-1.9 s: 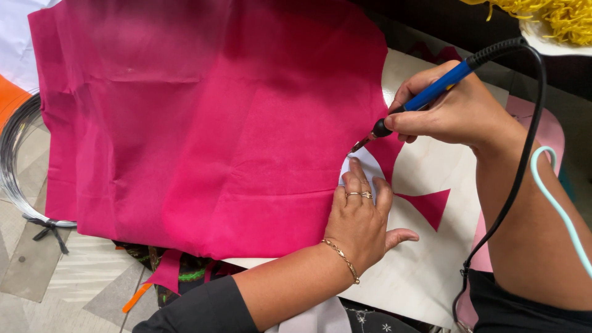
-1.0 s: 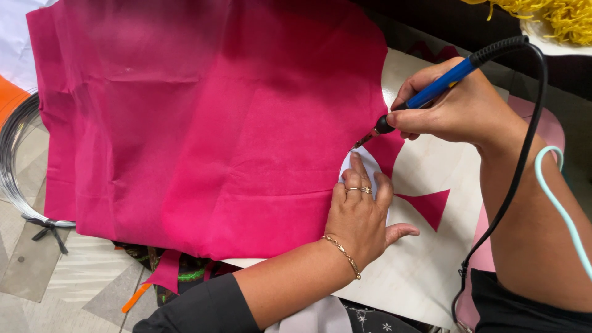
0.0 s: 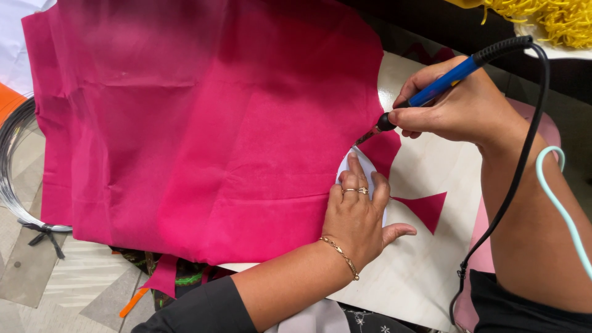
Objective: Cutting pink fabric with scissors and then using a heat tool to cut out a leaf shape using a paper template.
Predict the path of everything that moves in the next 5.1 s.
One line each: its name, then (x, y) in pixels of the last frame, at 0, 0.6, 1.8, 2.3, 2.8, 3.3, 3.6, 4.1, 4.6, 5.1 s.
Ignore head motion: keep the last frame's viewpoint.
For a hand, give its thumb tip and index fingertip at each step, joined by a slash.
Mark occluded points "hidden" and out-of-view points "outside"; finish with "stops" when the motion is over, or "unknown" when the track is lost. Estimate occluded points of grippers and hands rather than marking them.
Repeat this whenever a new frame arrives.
blue soldering iron: (434, 89) (435, 89) (438, 89) (447, 102) (447, 101) (452, 108) (454, 111) (550, 221) (548, 212) (517, 182)
left hand: (415, 231)/(373, 177) (415, 230)/(374, 174) (415, 230)/(374, 175) (417, 229)/(373, 173) (415, 228)/(374, 172) (416, 227)/(374, 172) (416, 228)/(374, 171) (396, 216)/(369, 172) (343, 254)/(335, 212) (326, 228)/(315, 183)
right hand: (392, 118)/(396, 117) (397, 115)/(399, 117) (398, 116)/(400, 116) (401, 123)/(406, 122) (400, 123)/(407, 120) (404, 127)/(411, 125) (406, 130)/(413, 129) (493, 173)/(512, 165) (565, 188)/(535, 183) (532, 171)/(504, 160)

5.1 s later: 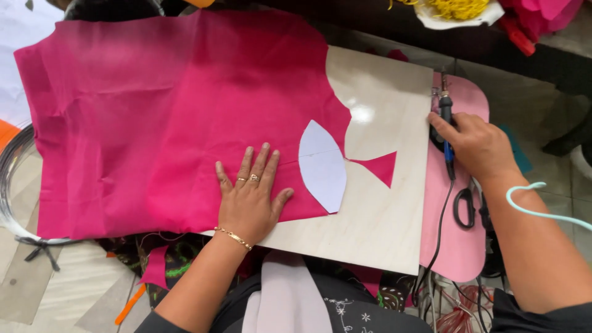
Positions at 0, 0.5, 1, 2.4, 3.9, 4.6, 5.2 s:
white leaf-shaped paper template: (322, 166) (319, 160) (329, 171) (302, 135) (395, 136) (345, 130) (331, 125)
large pink fabric sheet: (180, 125) (180, 125) (180, 125) (180, 125) (171, 128) (172, 154) (176, 150)
left hand: (291, 191)/(277, 152) (291, 191)/(276, 152) (281, 191)/(269, 153) (279, 138)/(289, 132) (285, 197)/(277, 158) (301, 186)/(300, 167) (305, 160)/(304, 122)
right hand: (459, 124)/(436, 120) (313, 192)/(306, 172) (314, 218)/(307, 194) (410, 117)/(418, 120) (389, 170)/(441, 134) (354, 146)/(363, 133) (340, 139)/(348, 121)

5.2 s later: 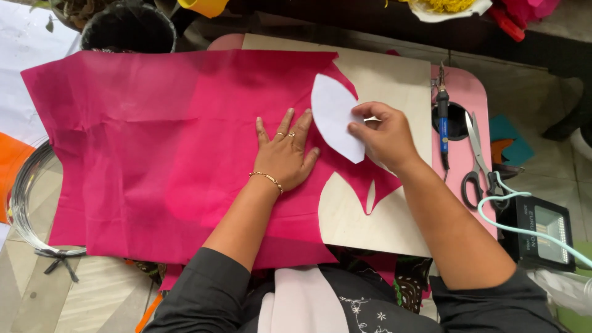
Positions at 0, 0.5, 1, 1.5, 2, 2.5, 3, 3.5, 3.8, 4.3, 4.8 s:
white leaf-shaped paper template: (338, 117) (335, 133) (335, 134) stops
large pink fabric sheet: (190, 153) (201, 146) stops
left hand: (315, 152)/(312, 115) (326, 153)/(324, 125) (328, 153)/(323, 128) (336, 153)/(336, 122) (335, 154)/(336, 124) (337, 155)/(337, 125) (337, 156)/(337, 127) (336, 157)/(335, 128) (335, 157)/(335, 128) (338, 158)/(334, 128) (345, 163)/(335, 128)
right hand: (348, 128)/(354, 112) (346, 140)/(346, 127) (361, 180)/(363, 169) (360, 179)/(364, 170) (360, 181)/(365, 171) (360, 181)/(365, 170) (361, 181)/(364, 170) (362, 181)/(366, 170) (361, 178)/(367, 161) (360, 179)/(357, 170) (448, 127)/(439, 120)

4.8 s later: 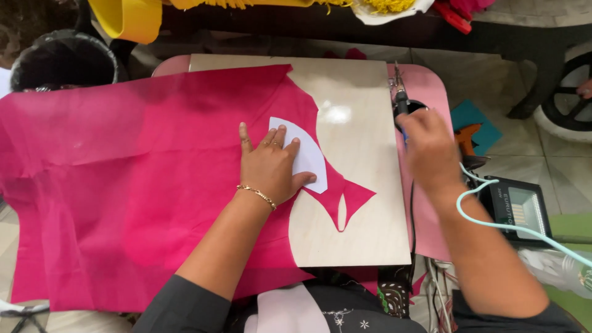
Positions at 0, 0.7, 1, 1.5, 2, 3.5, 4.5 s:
blue soldering iron: (404, 120) (411, 123) (428, 130) (328, 125) (353, 82) (337, 97) (321, 94)
right hand: (410, 128)/(401, 121) (418, 111)/(403, 108) (410, 119)/(420, 113) (306, 105)/(309, 99) (323, 86)/(327, 87) (310, 104)/(315, 102) (294, 101)/(302, 96)

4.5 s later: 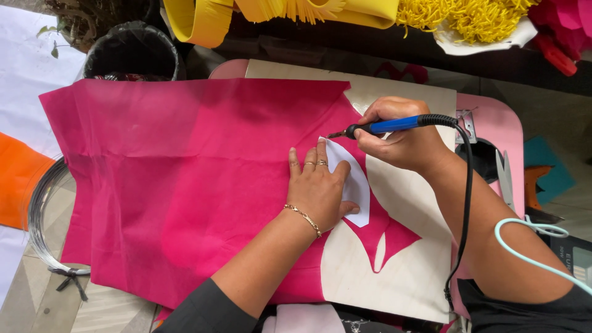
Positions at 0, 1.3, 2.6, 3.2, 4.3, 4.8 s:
blue soldering iron: (385, 126) (402, 140) (410, 156) (412, 165) (417, 185) (419, 195)
left hand: (355, 209)/(343, 170) (356, 210)/(343, 169) (354, 207)/(346, 160) (355, 206)/(347, 156) (354, 206)/(353, 162) (356, 206)/(356, 167)
right hand: (353, 129)/(363, 126) (370, 139)/(380, 137) (379, 153)/(390, 153) (381, 160)/(391, 160) (390, 174)/(400, 177) (391, 185)/(400, 185)

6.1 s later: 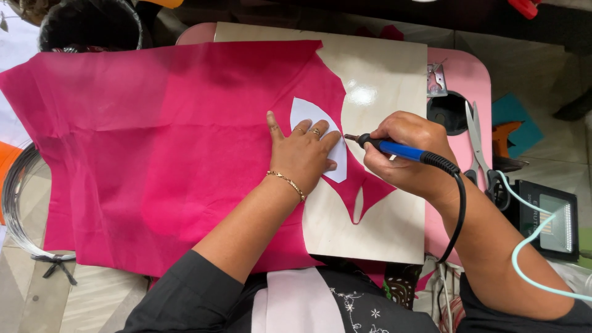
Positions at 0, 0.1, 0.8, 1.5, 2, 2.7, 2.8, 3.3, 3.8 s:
blue soldering iron: (390, 147) (391, 148) (391, 151) (393, 162) (390, 143) (391, 156) (389, 153) (389, 155) (389, 162)
right hand: (365, 138)/(373, 141) (365, 139)/(373, 142) (367, 142)/(375, 143) (369, 150)/(377, 153) (361, 137)/(375, 139) (367, 147)/(375, 151) (366, 146)/(375, 149) (367, 148)/(374, 150) (369, 154)/(373, 156)

